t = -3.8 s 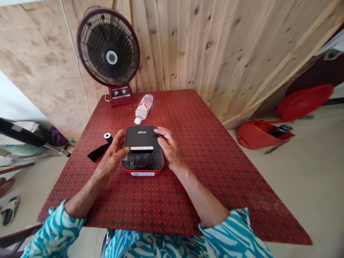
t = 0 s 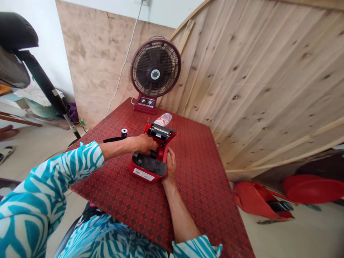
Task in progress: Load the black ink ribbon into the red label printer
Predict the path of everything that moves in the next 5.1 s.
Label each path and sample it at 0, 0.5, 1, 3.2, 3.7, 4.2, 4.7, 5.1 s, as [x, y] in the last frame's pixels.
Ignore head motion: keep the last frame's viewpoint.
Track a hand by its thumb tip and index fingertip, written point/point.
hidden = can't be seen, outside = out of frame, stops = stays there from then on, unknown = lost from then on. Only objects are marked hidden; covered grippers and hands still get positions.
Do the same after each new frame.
black ink ribbon roll: [153, 153] [155, 148] [105, 106] [128, 119] stops
black ink ribbon roll: [124, 133] [124, 133] [124, 133] [131, 142] [132, 144] [143, 138] [154, 151] [153, 153]
left hand: [148, 153]/[152, 153] [149, 152]/[158, 147] [106, 109]/[110, 104] [126, 143]/[129, 139] [130, 145]/[133, 140] [141, 144]/[144, 139] [151, 151]/[155, 149] [150, 152]/[152, 149]

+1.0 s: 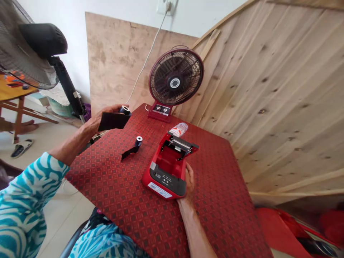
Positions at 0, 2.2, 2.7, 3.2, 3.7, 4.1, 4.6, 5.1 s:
black ink ribbon roll: [125, 113] [142, 126] stops
black ink ribbon roll: [139, 142] [145, 150] [146, 153] [163, 151] [170, 164] [168, 165] [172, 168] [171, 167]
left hand: [125, 116]/[129, 110] [139, 150]/[142, 146] [143, 153]/[146, 148] [160, 157]/[162, 151] [166, 163]/[170, 161] [164, 164]/[166, 160] [167, 171]/[166, 172] [168, 166]/[165, 169]

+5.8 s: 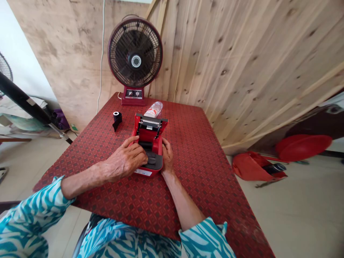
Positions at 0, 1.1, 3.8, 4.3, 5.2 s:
red label printer: [148, 148] [139, 150] [146, 148] [149, 149] [147, 150]
black ink ribbon roll: [146, 146] [146, 146] [146, 146] [145, 146] [123, 107]
left hand: [145, 159]/[143, 162] [137, 170]/[141, 168] [130, 149]/[135, 133] [146, 146]/[147, 148] [124, 111]/[125, 100]
right hand: [163, 144]/[160, 138] [167, 134]/[161, 136] unknown

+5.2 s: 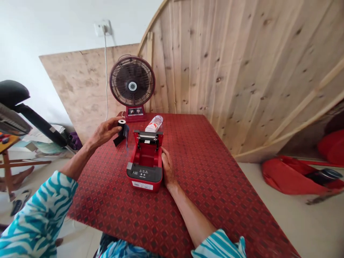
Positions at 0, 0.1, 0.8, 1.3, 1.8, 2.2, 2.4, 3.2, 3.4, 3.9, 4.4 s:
black ink ribbon roll: [120, 135] [120, 135] [120, 135] [119, 133] [128, 144] [146, 153] [148, 157] [147, 161] [147, 158] [144, 160] [144, 160]
black ink ribbon roll: [122, 126] [120, 123] [133, 133] stops
left hand: [123, 129]/[124, 120] [122, 126]/[122, 120] [130, 127]/[130, 123] [123, 136]/[123, 131] [123, 148]/[128, 141] [147, 159]/[150, 151] [147, 162]/[150, 157] [145, 166]/[148, 167] [146, 166]/[147, 167] [145, 173]/[146, 175] [144, 180]/[146, 175]
right hand: [163, 154]/[159, 147] [163, 154]/[160, 147] [164, 155]/[161, 149] [164, 154]/[161, 149] [163, 152]/[159, 146] [162, 151]/[158, 146] [163, 152]/[159, 145] [163, 152]/[159, 146] [163, 152]/[159, 146] [172, 145]/[168, 143] [165, 151]/[158, 153]

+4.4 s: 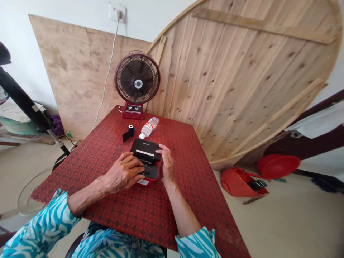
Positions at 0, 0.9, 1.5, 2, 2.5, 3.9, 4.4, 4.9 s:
black ink ribbon roll: [144, 157] [144, 157] [144, 157] [144, 157] [144, 157] [119, 122] [121, 132] [122, 132]
left hand: [144, 176]/[146, 171] [135, 152]/[136, 141] [131, 162]/[135, 143] [131, 162]/[135, 144] [132, 159]/[138, 147] [119, 127]/[121, 119] [122, 133]/[122, 128] [133, 127]/[132, 125]
right hand: [163, 151]/[156, 152] [160, 158]/[160, 149] [160, 157]/[159, 150] unknown

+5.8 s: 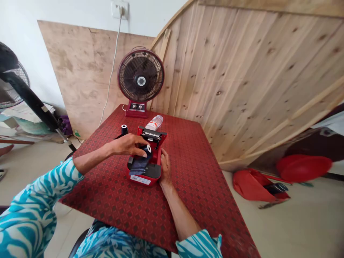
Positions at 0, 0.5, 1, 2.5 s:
black ink ribbon roll: [145, 150] [146, 156] [147, 158] hidden
left hand: [145, 155]/[150, 148] [147, 158]/[149, 156] [145, 163]/[147, 163] [146, 171]/[147, 172]

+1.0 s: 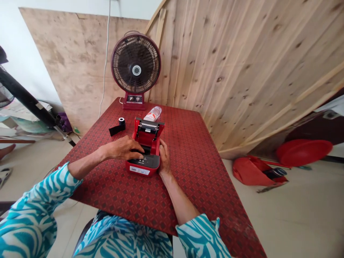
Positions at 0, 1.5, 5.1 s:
left hand: [142, 155]/[145, 154] [144, 162]/[145, 164] [129, 152]/[133, 138]

